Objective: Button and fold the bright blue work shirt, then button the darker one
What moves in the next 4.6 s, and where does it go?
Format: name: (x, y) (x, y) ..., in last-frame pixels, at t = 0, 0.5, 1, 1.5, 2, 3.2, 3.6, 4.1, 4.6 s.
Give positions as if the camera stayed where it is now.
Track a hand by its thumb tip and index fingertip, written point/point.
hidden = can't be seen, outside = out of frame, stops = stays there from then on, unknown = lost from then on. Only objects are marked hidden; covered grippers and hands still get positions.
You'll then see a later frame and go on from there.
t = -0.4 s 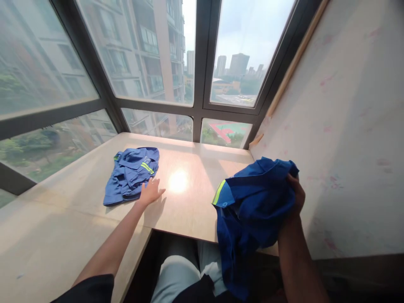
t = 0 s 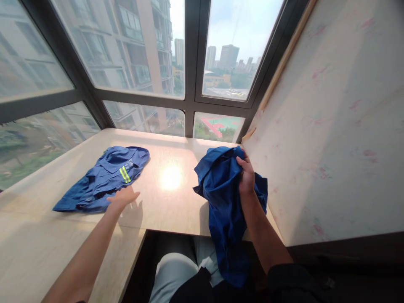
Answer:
bright blue work shirt: (226, 198) (220, 209) (224, 210) (217, 192) (214, 162) (206, 201) (204, 202) (211, 200) (206, 203)
left hand: (142, 190)/(135, 191) (206, 197)/(203, 191) (206, 176)/(204, 180) (176, 154)/(170, 147) (148, 91)/(142, 74) (171, 177)/(160, 174) (162, 178)/(160, 181) (201, 182)/(197, 178) (171, 196)/(168, 195)
right hand: (237, 158)/(240, 149) (245, 187)/(245, 178) (243, 203)/(239, 199) (261, 172)/(261, 165) (300, 140)/(312, 119) (238, 191)/(236, 178) (246, 201)/(248, 193) (236, 182)/(241, 185) (233, 182)/(231, 183)

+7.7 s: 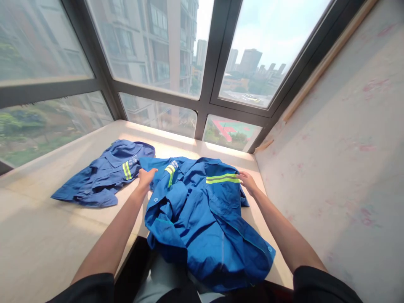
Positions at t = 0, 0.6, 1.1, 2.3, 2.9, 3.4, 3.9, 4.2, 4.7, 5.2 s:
bright blue work shirt: (202, 215) (202, 217) (208, 213) (201, 209) (197, 207) (200, 203) (197, 208) (196, 208) (199, 207) (194, 198)
right hand: (237, 176)/(236, 175) (215, 190)/(212, 180) (241, 192)/(238, 192) (233, 203)/(234, 192) (225, 222)/(223, 218) (267, 215)/(256, 204) (274, 230)/(275, 222) (269, 244)/(281, 217) (271, 215)/(269, 207) (235, 232)/(237, 231)

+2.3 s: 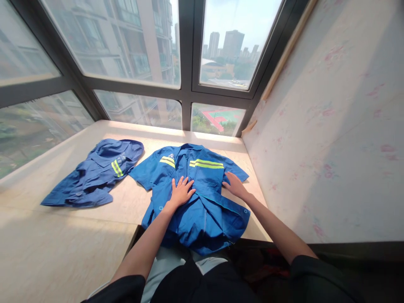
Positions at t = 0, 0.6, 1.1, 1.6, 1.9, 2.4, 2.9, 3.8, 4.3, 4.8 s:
bright blue work shirt: (196, 194) (191, 192) (192, 185) (189, 189) (189, 188) (190, 188) (185, 182) (189, 182) (189, 182) (184, 187)
left hand: (195, 189)/(194, 181) (166, 195)/(156, 187) (155, 209)/(154, 209) (119, 198)/(111, 198) (143, 212)/(135, 201) (105, 183)/(112, 181) (138, 208)/(127, 208) (131, 205)/(134, 203) (90, 209)/(96, 201) (144, 216)/(120, 209)
right hand: (224, 184)/(224, 174) (217, 200)/(215, 198) (250, 185)/(241, 178) (258, 197)/(259, 191) (252, 207)/(262, 185) (255, 186)/(253, 179) (225, 205)/(228, 205) (219, 210)/(213, 201) (230, 196)/(226, 199) (221, 201)/(216, 199)

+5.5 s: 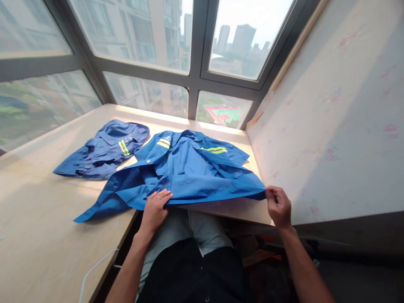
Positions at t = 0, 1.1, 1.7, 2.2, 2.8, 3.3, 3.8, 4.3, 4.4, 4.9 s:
bright blue work shirt: (186, 171) (192, 171) (196, 167) (198, 174) (198, 174) (198, 174) (198, 174) (198, 174) (198, 174) (194, 178)
left hand: (162, 208)/(174, 193) (188, 162)/(184, 153) (189, 156)/(186, 149) (189, 156)/(186, 149) (186, 160)/(187, 156) (189, 163)/(187, 158) (188, 165)/(190, 160) (187, 168)/(190, 164) (188, 169)/(190, 165) (134, 166)/(126, 157)
right hand: (267, 191)/(265, 190) (205, 161)/(209, 154) (208, 160)/(211, 153) (210, 163)/(212, 158) (211, 167)/(215, 160) (212, 168)/(215, 162) (212, 169)/(216, 163) stops

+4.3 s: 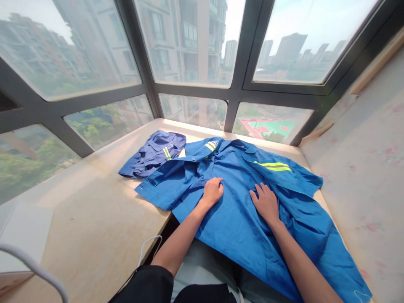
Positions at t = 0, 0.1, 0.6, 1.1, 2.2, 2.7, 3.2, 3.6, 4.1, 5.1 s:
bright blue work shirt: (237, 200) (237, 200) (231, 201) (233, 202) (246, 201) (239, 203) stops
left hand: (220, 185)/(224, 181) (221, 187)/(225, 182) (169, 174)/(164, 165) (157, 174)/(156, 171) (192, 199)/(192, 200) (174, 200)/(180, 208) (196, 190)/(196, 193) (192, 192)/(187, 184) (193, 191)/(193, 191) (188, 190)/(182, 177)
right hand: (252, 192)/(256, 186) (252, 192)/(256, 185) (252, 193)/(255, 187) (284, 201)/(282, 193) (228, 180)/(232, 169) (229, 187)/(230, 189) (219, 175)/(225, 180) (232, 168)/(235, 167) (237, 174)/(237, 186) (252, 197)/(247, 188)

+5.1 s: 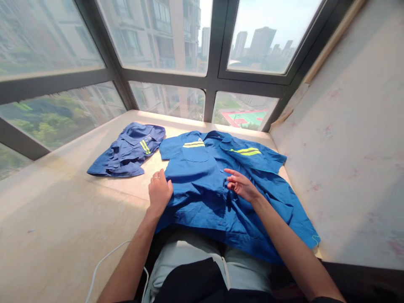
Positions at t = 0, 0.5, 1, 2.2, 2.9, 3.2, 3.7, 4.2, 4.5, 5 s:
bright blue work shirt: (222, 185) (222, 187) (220, 178) (221, 169) (220, 169) (220, 172) (221, 171) (221, 171) (217, 169) (215, 171)
left hand: (170, 180)/(163, 169) (207, 192)/(198, 179) (207, 179)/(200, 167) (213, 183)/(208, 181) (193, 160)/(193, 155) (209, 164)/(215, 159) (207, 190)/(207, 186) (210, 192)/(209, 185) (196, 182)/(196, 188) (185, 182)/(184, 190)
right hand: (230, 178)/(225, 171) (248, 187)/(239, 180) (241, 191)/(241, 180) (229, 195)/(226, 186) (229, 195)/(226, 186) (229, 195)/(226, 186) (229, 196)/(226, 187) (227, 187)/(225, 181) (217, 166)/(217, 164) (210, 144)/(206, 146)

